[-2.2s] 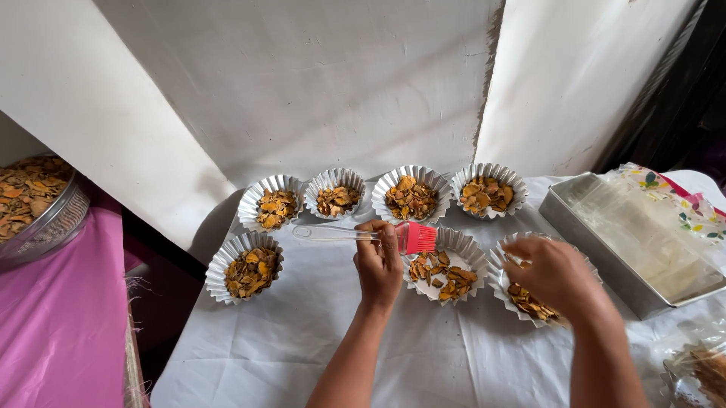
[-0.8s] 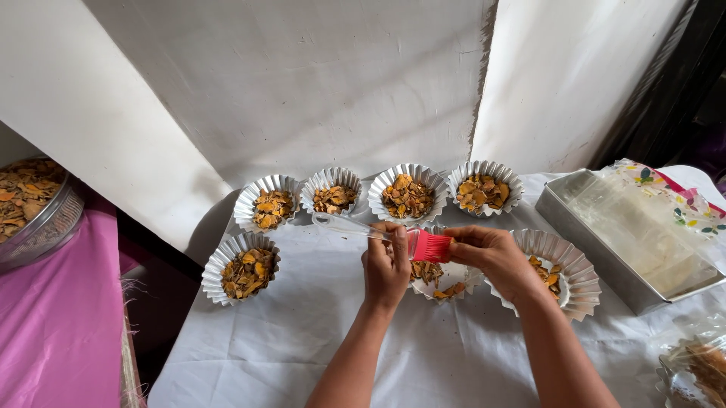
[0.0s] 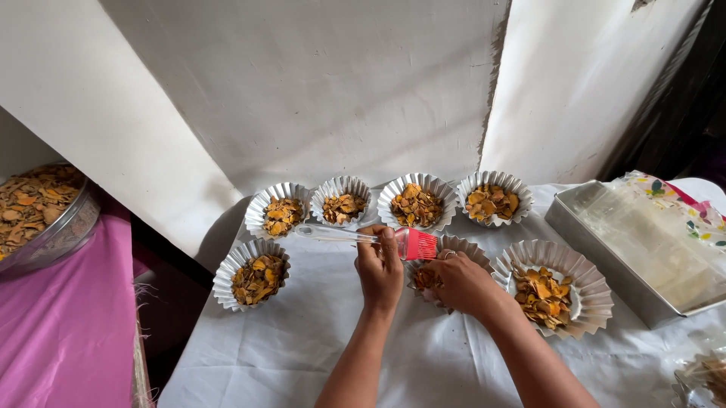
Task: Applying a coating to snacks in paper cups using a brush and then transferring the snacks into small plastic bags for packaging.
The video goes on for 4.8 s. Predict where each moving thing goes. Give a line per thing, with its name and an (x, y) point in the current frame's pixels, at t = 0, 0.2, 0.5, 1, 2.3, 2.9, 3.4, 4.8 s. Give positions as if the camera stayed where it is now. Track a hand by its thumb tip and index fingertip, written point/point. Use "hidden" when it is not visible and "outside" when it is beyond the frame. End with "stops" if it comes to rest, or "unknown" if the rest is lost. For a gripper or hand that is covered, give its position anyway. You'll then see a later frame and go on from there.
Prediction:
red silicone brush with clear handle: (374, 239) (376, 239) (384, 241) (385, 243) (375, 239) (389, 246) (384, 238) (379, 237)
left hand: (387, 232)/(387, 232) (390, 233)/(389, 234) (394, 232)/(396, 233) (395, 234)/(396, 236) (385, 229)/(387, 229) (402, 233)/(402, 237) (399, 235)/(398, 233) (390, 229)/(393, 228)
right hand: (434, 290)/(428, 272) (443, 284)/(441, 279) (448, 272)/(445, 261) (468, 258)/(462, 245) (441, 281)/(442, 280) (453, 254)/(448, 253) (540, 289)/(537, 266) (446, 285)/(447, 281)

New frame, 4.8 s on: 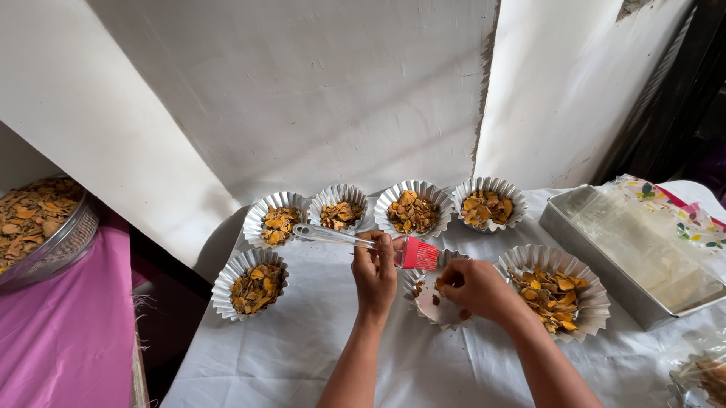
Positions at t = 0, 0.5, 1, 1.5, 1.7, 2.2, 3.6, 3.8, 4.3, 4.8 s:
red silicone brush with clear handle: (374, 245) (378, 245) (377, 243) (424, 259) (423, 260) (376, 245) (386, 252) (380, 251) (382, 247) (378, 244)
orange snack chip: (449, 283) (452, 253) (539, 288) hidden hidden hidden hidden hidden hidden hidden
left hand: (386, 237)/(388, 236) (385, 236)/(387, 238) (388, 237)/(388, 237) (442, 264)/(438, 262) (439, 257)/(433, 261) (381, 239)/(383, 240) (395, 243)/(397, 245) (389, 242)/(391, 243) (393, 239)/(394, 240) (384, 237)/(386, 238)
right hand: (443, 291)/(444, 288) (452, 258)/(453, 259) (542, 287)/(540, 292) (506, 272)/(509, 265) (477, 271)/(482, 259) (439, 302)/(439, 277) (452, 253)/(451, 252) (472, 261)/(472, 260) (479, 274)/(476, 267) (433, 296)/(427, 294)

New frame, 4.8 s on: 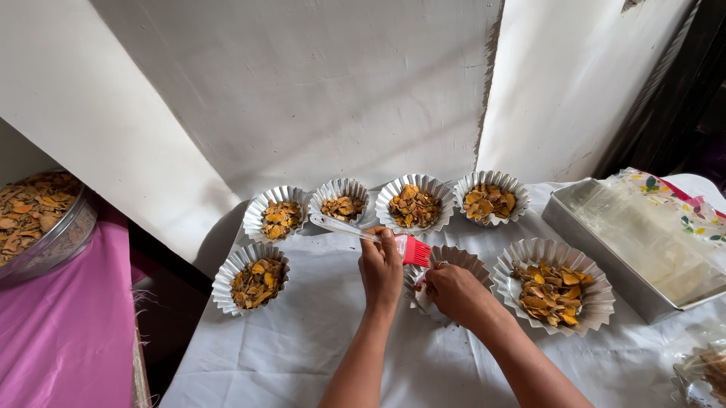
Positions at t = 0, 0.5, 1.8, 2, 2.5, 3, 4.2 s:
red silicone brush with clear handle: (379, 239) (382, 244) (374, 239) (375, 238) (380, 244) (379, 242) (249, 244)
left hand: (385, 232)/(388, 232) (381, 231)/(388, 233) (380, 231)/(384, 231) (380, 231)/(383, 231) (372, 232)/(379, 232) (382, 233)/(387, 235) (250, 244)/(240, 237)
right hand: (434, 291)/(428, 289) (448, 255)/(448, 249) (417, 287)/(417, 289) (420, 286)/(416, 286) (449, 251)/(447, 246) (531, 269)/(522, 267) (469, 293)/(466, 273)

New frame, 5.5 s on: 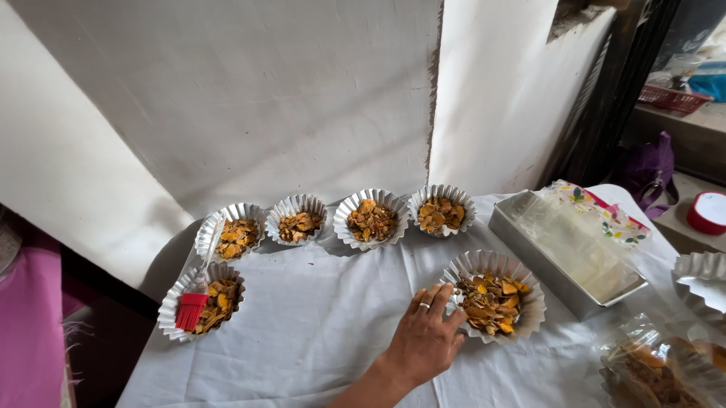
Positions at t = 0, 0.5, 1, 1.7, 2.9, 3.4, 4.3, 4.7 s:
fluted metal cup: hidden (679, 261) (654, 277) stops
large fluted metal cup: (491, 296) (425, 308) (409, 316) (397, 322) (413, 303) stops
small clear plastic bag: hidden hidden hidden (578, 245) (568, 235) (478, 273) (454, 284) (448, 285)
left hand: (462, 337)/(461, 318) (389, 343)/(392, 325) (376, 357)/(375, 340) (367, 368)/(361, 348) (390, 347)/(387, 328) (422, 282)/(408, 243) (433, 297)/(425, 280) (407, 289)/(429, 262)

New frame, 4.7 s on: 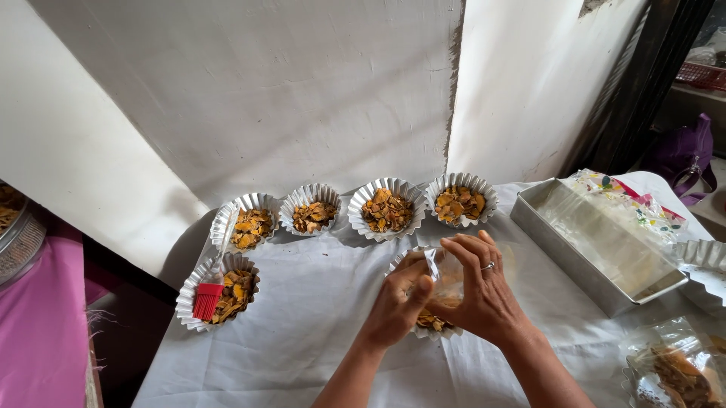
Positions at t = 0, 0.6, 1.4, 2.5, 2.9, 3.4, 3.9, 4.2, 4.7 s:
small clear plastic bag: (467, 275) (513, 262) (507, 269) (482, 272) (499, 254) (499, 262) (491, 265) (494, 264) (484, 272)
handful of orange snack chips: hidden (434, 293) (426, 289) (440, 270) hidden hidden hidden hidden hidden
handful of orange snack chips: hidden hidden hidden hidden (448, 287) (440, 293) (437, 294) (432, 279) (424, 271)
left hand: (426, 280)/(448, 252) (430, 298)/(425, 277) (428, 296)/(424, 286) (430, 273)/(447, 261) (456, 299)/(446, 266) (449, 313)/(443, 275) (441, 308)/(440, 282) (436, 287)/(439, 273) (438, 276)/(425, 249)
right hand: (424, 297)/(446, 243) (472, 288)/(477, 232) (472, 302)/(466, 244) (443, 301)/(460, 239) (464, 277)/(494, 219) (457, 289)/(474, 230) (454, 294)/(468, 235) (462, 297)/(467, 238) (446, 306)/(450, 245)

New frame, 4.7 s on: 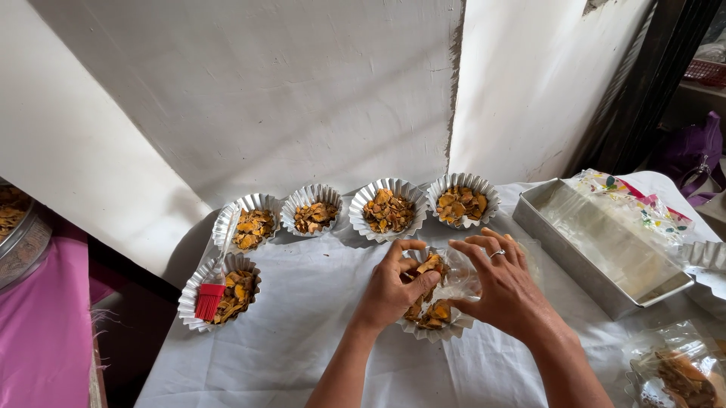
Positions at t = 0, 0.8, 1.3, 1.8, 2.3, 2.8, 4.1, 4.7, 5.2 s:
small clear plastic bag: (485, 272) (481, 272) (478, 271) (503, 246) (503, 248) (496, 252) (485, 269) (476, 274) (476, 261)
handful of orange snack chips: (424, 271) (440, 271) (449, 272) (497, 242) (498, 251) hidden hidden hidden hidden
handful of orange snack chips: hidden hidden hidden (434, 310) (434, 310) (437, 304) (417, 264) (424, 267) (457, 262)
left hand: (438, 275)/(426, 248) (428, 289)/(439, 240) (436, 277)/(450, 254) (426, 265)/(430, 250) (434, 269)/(436, 254) (453, 310)/(450, 281) (430, 272)/(428, 255) (438, 274)/(431, 255) (423, 262)/(422, 239)
right hand: (447, 305)/(451, 245) (450, 301)/(460, 240) (447, 308)/(457, 243) (474, 279)/(510, 207) (469, 277)/(505, 211) (466, 284)/(477, 221) (451, 301)/(459, 237) (441, 304)/(447, 243) (452, 288)/(468, 227)

